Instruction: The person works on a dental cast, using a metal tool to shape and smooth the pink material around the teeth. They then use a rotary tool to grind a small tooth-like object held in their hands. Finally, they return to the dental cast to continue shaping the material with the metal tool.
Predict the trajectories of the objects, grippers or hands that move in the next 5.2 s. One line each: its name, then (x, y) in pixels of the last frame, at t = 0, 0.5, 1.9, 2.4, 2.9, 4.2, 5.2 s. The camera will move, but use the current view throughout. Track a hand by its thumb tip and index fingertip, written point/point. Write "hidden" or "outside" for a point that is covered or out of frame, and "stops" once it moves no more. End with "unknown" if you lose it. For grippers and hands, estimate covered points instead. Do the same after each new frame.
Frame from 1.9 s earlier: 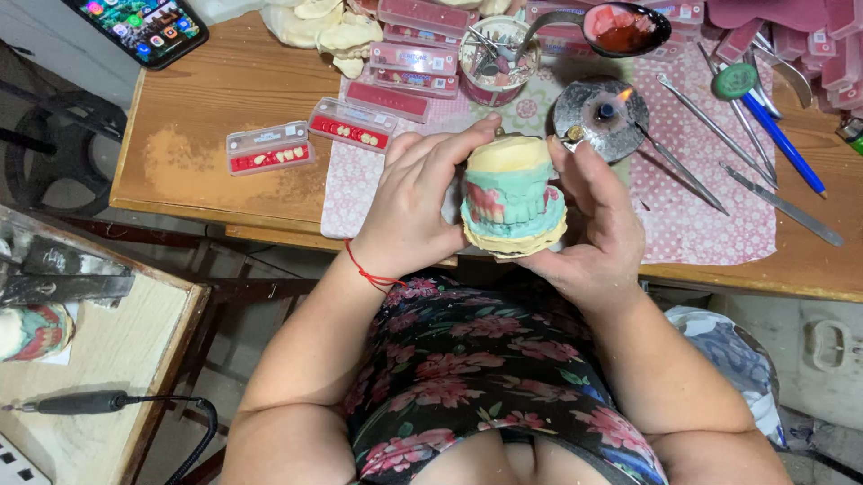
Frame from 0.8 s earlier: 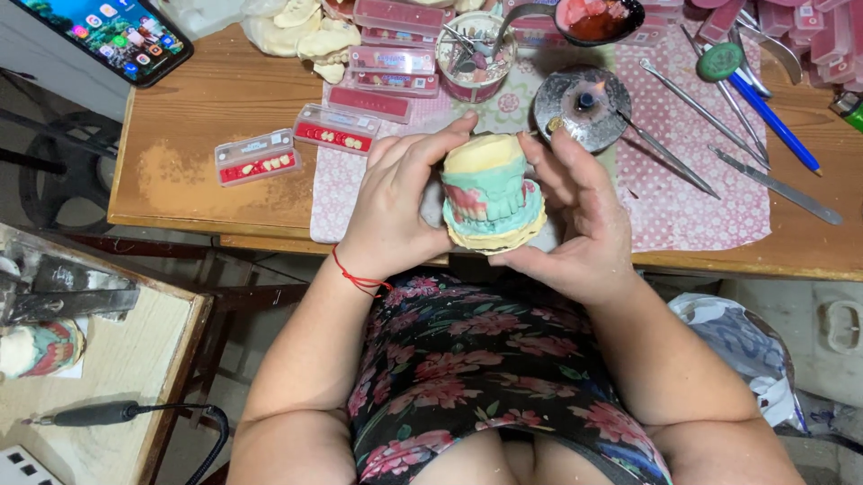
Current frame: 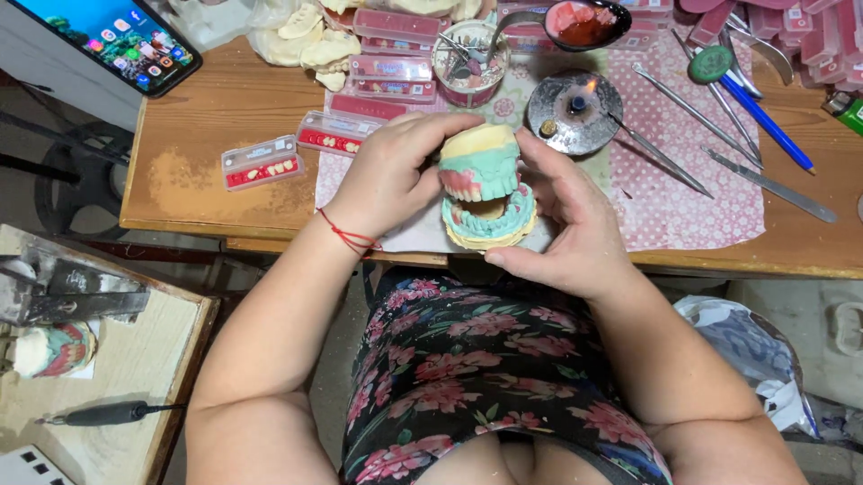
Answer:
dental casts on hinged articulator: (485, 187) (480, 187) (471, 161) (472, 164) (468, 179) (466, 204) (467, 208)
double-ended metal wax spatula: (661, 155) (661, 155) (651, 147) (658, 148) (668, 133) (621, 193) (549, 187)
left hand: (474, 173)/(477, 121) (441, 149)/(464, 130) (474, 138)/(438, 73) (485, 141)/(459, 71) (494, 163)/(505, 100) (519, 173)/(524, 149) (516, 174)/(528, 137)
right hand: (494, 256)/(525, 140) (491, 257)/(519, 132) (656, 162)/(671, 158) (622, 174)/(661, 134) (674, 117)/(645, 114) (622, 187)/(597, 182) (564, 212)/(539, 205)

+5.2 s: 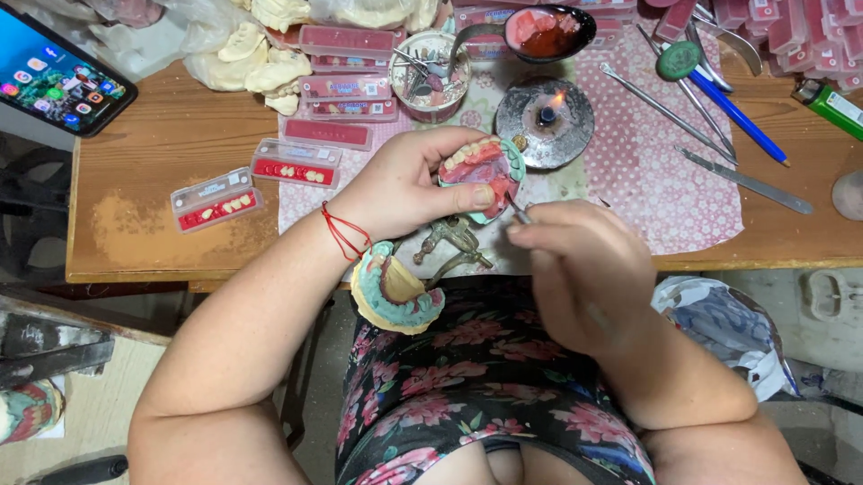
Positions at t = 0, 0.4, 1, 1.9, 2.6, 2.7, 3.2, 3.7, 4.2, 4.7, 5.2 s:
double-ended metal wax spatula: (529, 222) (644, 259) (540, 187) (760, 91) (731, 122) (649, 184) (563, 189) (560, 195) (558, 199) (558, 197) (615, 194)
left hand: (493, 197)/(501, 156) (490, 190)/(504, 156) (482, 183)/(494, 160) (479, 178)/(494, 150) (480, 179)/(494, 151) (480, 182)/(492, 153) (475, 184)/(486, 144) (476, 180)/(485, 139) (476, 187)/(487, 144) (480, 185)/(486, 142) (473, 183)/(483, 141)
right hand: (547, 247)/(519, 238) (607, 222)/(568, 222) (492, 198)/(514, 217) (692, 92)/(762, 69) (658, 91)/(711, 87) (581, 158)/(621, 164) (497, 184)/(543, 184) (497, 200)/(543, 198) (518, 194)/(540, 193) (512, 188)/(543, 189) (561, 174)/(591, 178)

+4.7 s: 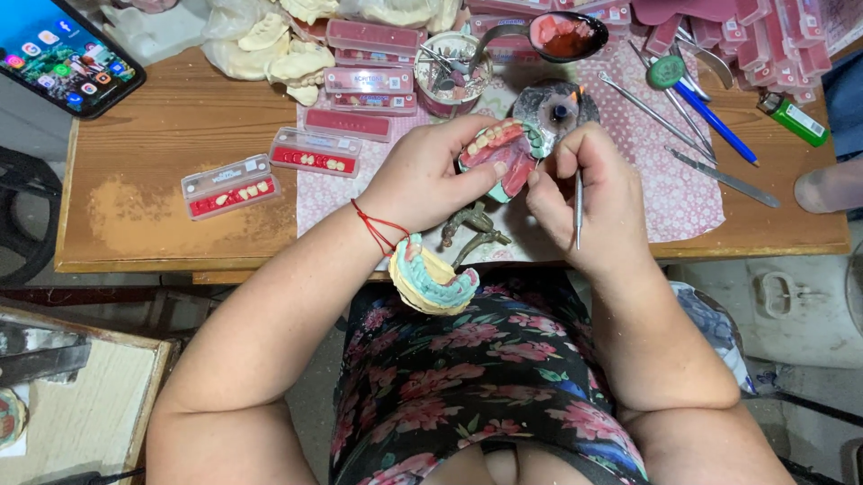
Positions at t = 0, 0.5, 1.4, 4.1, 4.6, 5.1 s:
double-ended metal wax spatula: (578, 182) (631, 178) (559, 211) hidden hidden hidden
left hand: (507, 170)/(511, 132) (498, 170)/(506, 131) (489, 158)/(498, 135) (487, 164)/(492, 138) stops
right hand: (535, 175)/(565, 175) (580, 161)/(609, 164) (536, 205)/(552, 211) unknown

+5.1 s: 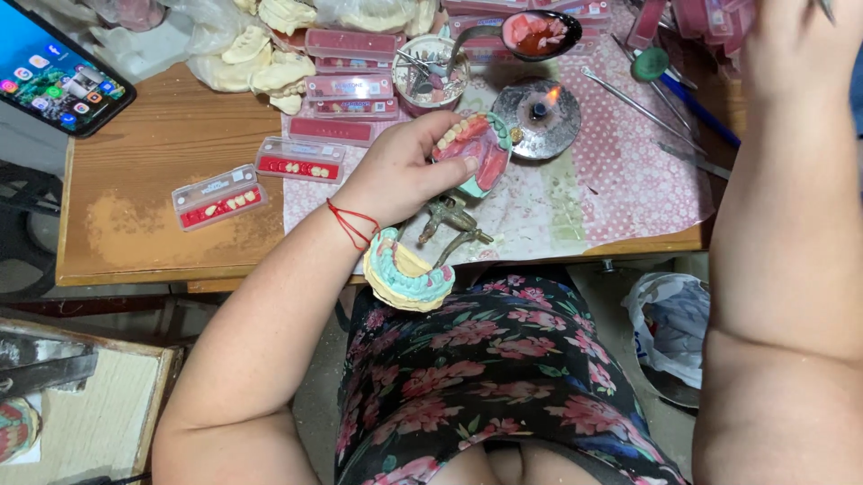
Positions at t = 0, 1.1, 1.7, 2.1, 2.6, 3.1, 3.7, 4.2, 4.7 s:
dental casts on hinged articulator: (442, 216) (440, 183) (443, 215) (450, 223) (449, 229) (450, 230) (444, 223) stops
translucent plastic bottle torch: outside outside outside (709, 175) (557, 190) (565, 190) outside (827, 147) (827, 147)
flat steel scalpel: (704, 166) (704, 166) (704, 166) (704, 166) (704, 166) (704, 166) (704, 166) (794, 148) (683, 166)
left hand: (470, 165)/(477, 138) (473, 167)/(436, 80) (480, 197)/(462, 112) (494, 208)/(486, 131) (491, 207)/(484, 133) (495, 214)/(486, 138) (480, 209)/(475, 138) (485, 167)/(487, 142) (485, 163)/(491, 144)

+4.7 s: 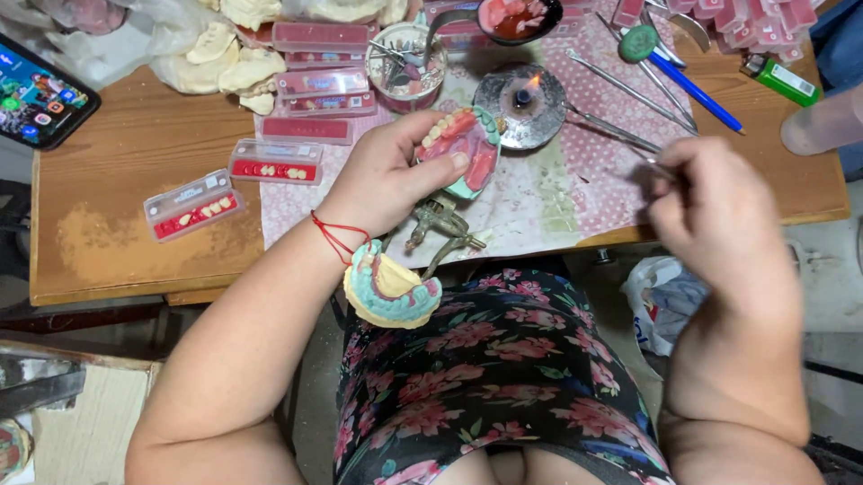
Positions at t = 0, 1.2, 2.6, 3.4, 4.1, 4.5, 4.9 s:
dental casts on hinged articulator: (429, 220) (436, 217) (428, 219) (437, 215) (433, 220) (427, 222) (405, 165)
flat steel scalpel: (658, 167) (516, 159) (516, 160) (521, 153) (542, 146) (711, 190) (839, 313)
left hand: (463, 160)/(469, 139) (458, 158)/(464, 120) (459, 158)/(464, 130) (465, 153)/(460, 118) (463, 162)/(467, 131) (459, 159)/(462, 121) (378, 111)/(342, 46)
right hand: (672, 193)/(667, 165) (521, 154)/(537, 156) (523, 163)/(538, 163) (521, 151)/(538, 152) (534, 146)/(558, 147) (701, 195)/(736, 187) (831, 318)/(843, 282)

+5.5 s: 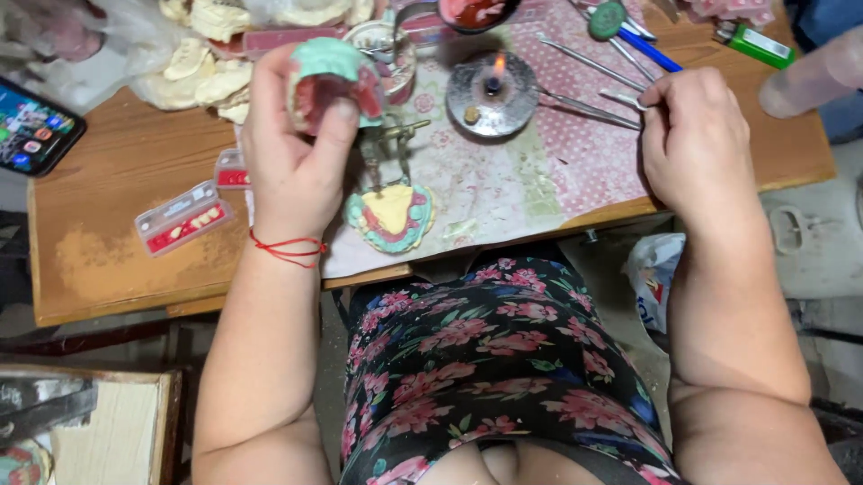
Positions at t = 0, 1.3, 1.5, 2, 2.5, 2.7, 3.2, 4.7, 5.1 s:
dental casts on hinged articulator: (368, 148) (374, 156) (379, 156) (407, 170) (439, 188) (438, 190) (438, 192) (354, 148) (354, 148)
flat steel scalpel: (645, 108) (668, 121) (668, 121) (668, 121) (668, 121) (668, 121) (668, 121) hidden hidden
left hand: (345, 100)/(314, 61) (393, 126)/(338, 58) (399, 128)/(329, 43) (410, 158)/(351, 89) (408, 157)/(416, 115) (408, 155)/(414, 117) (414, 162)/(413, 121) (114, 207)/(84, 175) (162, 257)/(122, 220)
right hand: (659, 111)/(651, 99) (743, 214)/(755, 230) (538, 257)/(557, 188) (463, 256)/(460, 189) (452, 262)/(483, 194) (443, 265)/(484, 201) (443, 265)/(484, 206) (444, 229)/(434, 144) (361, 351)/(355, 324)

